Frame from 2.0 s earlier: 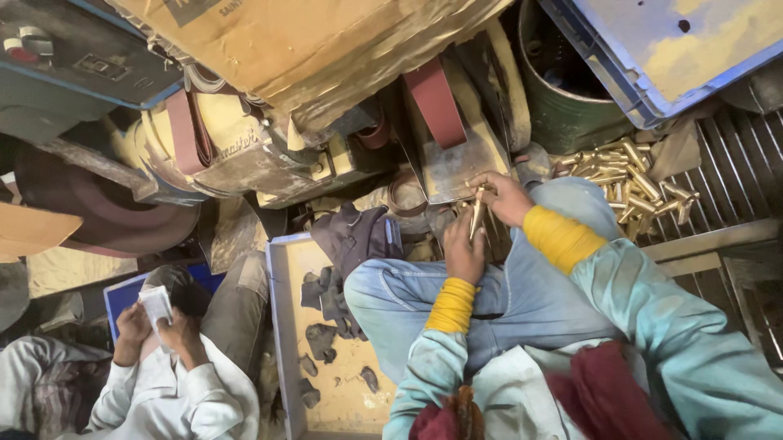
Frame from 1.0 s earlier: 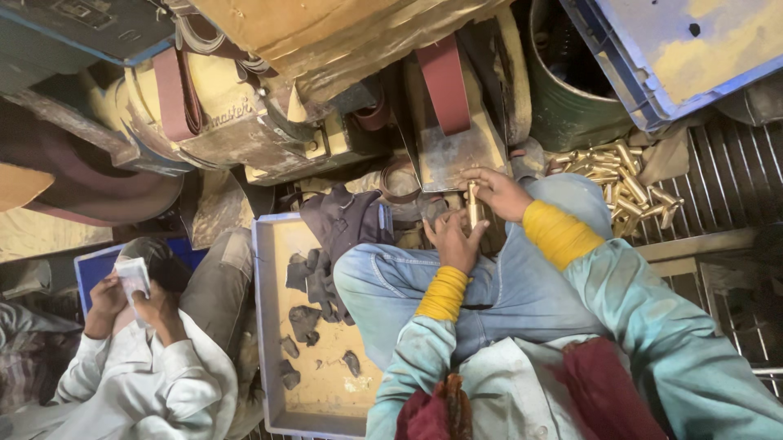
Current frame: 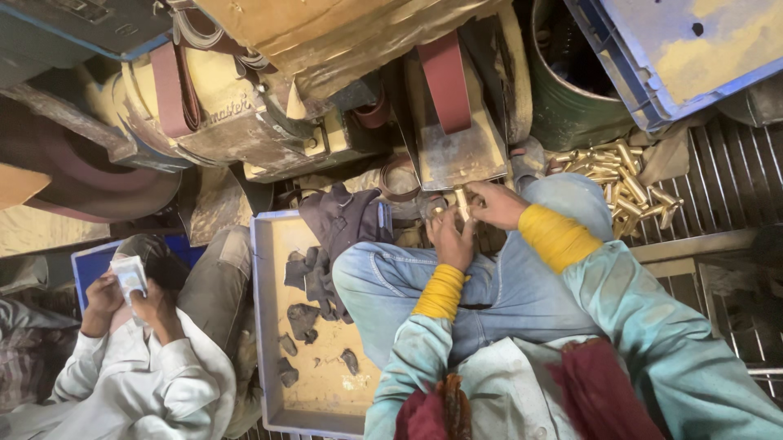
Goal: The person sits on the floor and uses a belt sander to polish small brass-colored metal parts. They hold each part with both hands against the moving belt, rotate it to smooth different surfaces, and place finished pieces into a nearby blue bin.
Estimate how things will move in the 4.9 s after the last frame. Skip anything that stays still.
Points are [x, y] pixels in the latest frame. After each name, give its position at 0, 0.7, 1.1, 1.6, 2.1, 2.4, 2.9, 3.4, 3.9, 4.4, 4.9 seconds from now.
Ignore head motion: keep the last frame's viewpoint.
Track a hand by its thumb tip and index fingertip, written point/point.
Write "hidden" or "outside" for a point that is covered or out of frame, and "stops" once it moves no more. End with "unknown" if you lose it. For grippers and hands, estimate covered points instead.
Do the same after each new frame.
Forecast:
small brass metal part: [462, 204] [462, 212] [461, 212] [460, 215] [459, 217] [462, 219] [465, 220] [460, 218] [447, 211] [453, 214] [454, 214]
small brass metal part: [438, 210] [445, 190] [450, 185] [456, 185] [469, 184] hidden hidden hidden hidden [447, 190] [453, 189]
right hand: [469, 210]/[465, 185] [472, 216]/[460, 199] [474, 209]/[462, 198] [471, 211]/[463, 205] [471, 214]/[464, 205] [470, 215]/[464, 206] [467, 211]/[463, 205] [466, 209]/[458, 201] stops

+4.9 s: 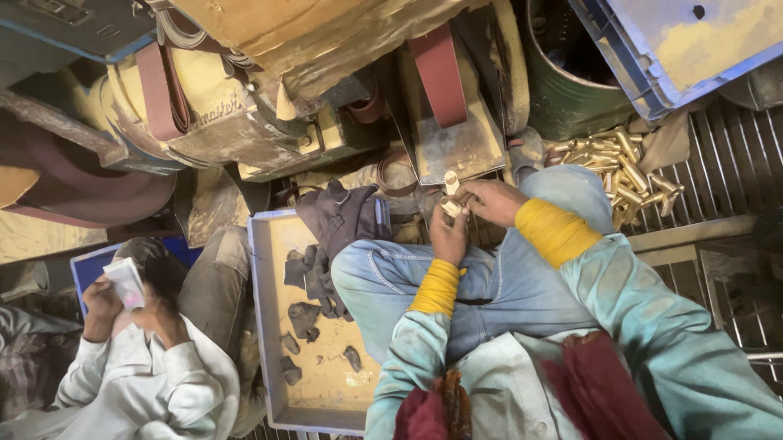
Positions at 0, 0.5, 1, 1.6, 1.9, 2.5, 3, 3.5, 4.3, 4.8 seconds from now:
small brass metal part: [453, 209] [445, 205] [452, 201] [453, 194] [452, 193] [447, 195] [447, 197] [452, 203] [456, 206] [460, 205]
small brass metal part: [451, 183] hidden hidden hidden [463, 222] [478, 228] hidden hidden hidden hidden
left hand: [467, 207]/[457, 194] [451, 200]/[449, 193] [453, 200]/[454, 195] [453, 200]/[450, 191] [453, 200]/[449, 192] [455, 198]/[453, 194] [455, 200]/[451, 195] [460, 210]/[449, 206] [466, 210]/[450, 203] [470, 210]/[453, 205]
right hand: [469, 205]/[457, 195] [464, 224]/[457, 200] [463, 214]/[461, 195] [469, 206]/[461, 186] [468, 202]/[458, 183] [464, 196]/[454, 188] [467, 203]/[450, 187] [466, 204]/[450, 191] [474, 208]/[451, 194] [473, 215]/[450, 197]

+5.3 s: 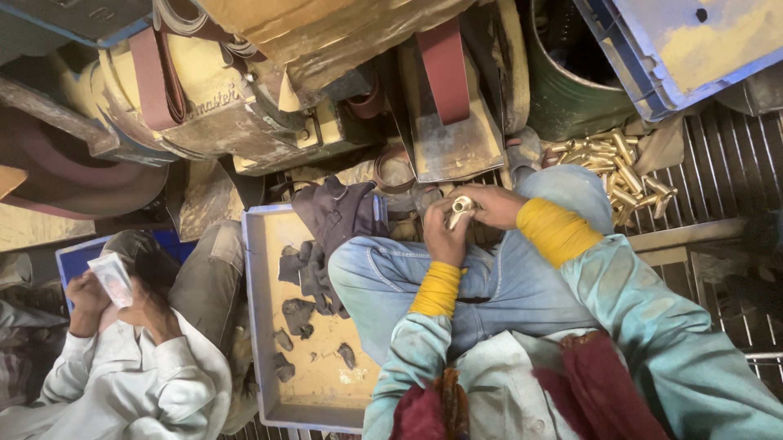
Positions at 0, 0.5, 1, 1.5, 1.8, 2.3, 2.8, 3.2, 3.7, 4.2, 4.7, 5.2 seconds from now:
small brass metal part: [461, 207] [462, 207] [463, 207] [466, 206] [467, 205] [468, 205] [460, 201] [450, 200] [444, 205] [453, 200] [454, 191] [454, 189]
left hand: [471, 211]/[455, 204] [472, 212]/[456, 203] [473, 211]/[456, 203] [472, 213]/[459, 203] [473, 214]/[461, 203] [473, 213]/[461, 202] [468, 207]/[456, 199] [446, 195]/[447, 195] [420, 193]/[431, 185] [425, 191]/[439, 186] [438, 193]/[445, 187] [442, 194]/[443, 185]
right hand: [471, 216]/[450, 196] [470, 216]/[450, 196] [469, 216]/[452, 197] [471, 215]/[451, 197] [469, 216]/[451, 196] [468, 213]/[453, 192] [470, 211]/[460, 191] [469, 215]/[462, 194] [462, 223]/[456, 199] [460, 217]/[462, 206] [465, 204]/[474, 204] [465, 201]/[472, 203]

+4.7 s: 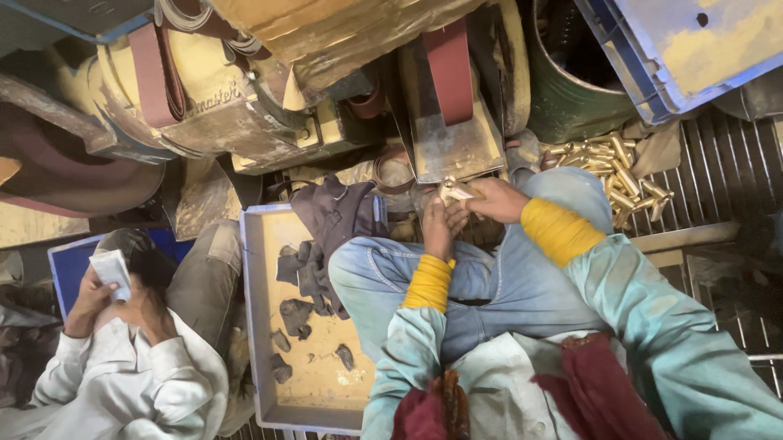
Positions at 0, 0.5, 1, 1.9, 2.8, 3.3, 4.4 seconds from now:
left hand: [437, 194]/[445, 188] [442, 195]/[443, 186] [443, 196]/[433, 183] [452, 209]/[441, 189] [457, 211]/[445, 196] [455, 209]/[441, 197] [446, 199]/[430, 186]
right hand: [465, 205]/[474, 206] [465, 202]/[472, 204] [462, 207]/[469, 200] [462, 213]/[465, 202] [464, 216]/[459, 197] [463, 214]/[459, 191] [463, 198]/[464, 176]

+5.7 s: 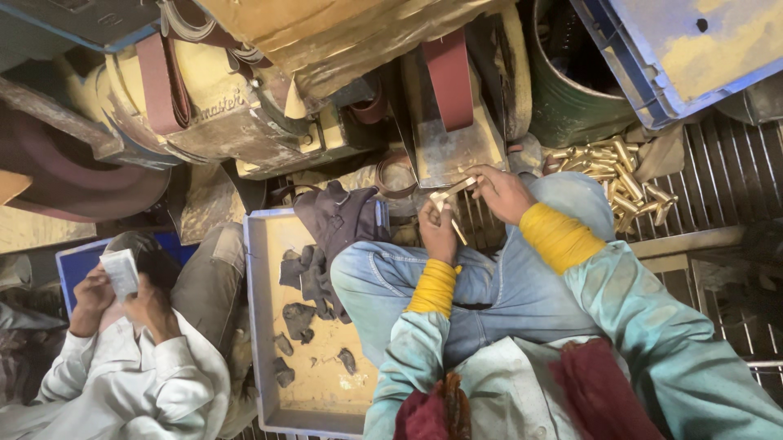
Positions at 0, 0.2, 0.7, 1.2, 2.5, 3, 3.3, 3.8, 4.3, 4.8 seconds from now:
small brass metal part: [458, 188] [457, 188] [456, 189] [456, 194] [453, 200] stops
small brass metal part: [451, 221] [451, 221] [457, 222] [466, 233] hidden hidden hidden hidden hidden hidden
left hand: [446, 200]/[437, 194] [445, 200]/[434, 195] [448, 198]/[441, 193] [460, 201]/[460, 198] [466, 205]/[471, 206] [467, 205]/[472, 210] [468, 206]/[473, 208] [471, 207]/[475, 205] [470, 207]/[473, 202] [473, 206]/[475, 211]
right hand: [484, 182]/[469, 171] [484, 183]/[470, 171] [476, 180]/[466, 174] [471, 189]/[462, 182] [471, 203]/[464, 190] stops

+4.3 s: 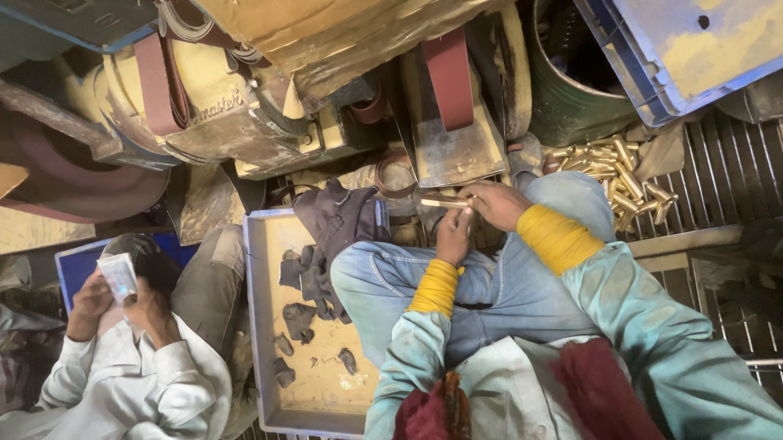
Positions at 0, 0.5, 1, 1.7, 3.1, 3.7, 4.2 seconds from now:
left hand: [470, 207]/[473, 201] [473, 205]/[475, 210] [472, 208]/[474, 209] [447, 201]/[448, 186] [442, 201]/[444, 187] [444, 203]/[447, 191] [449, 203]/[453, 196]

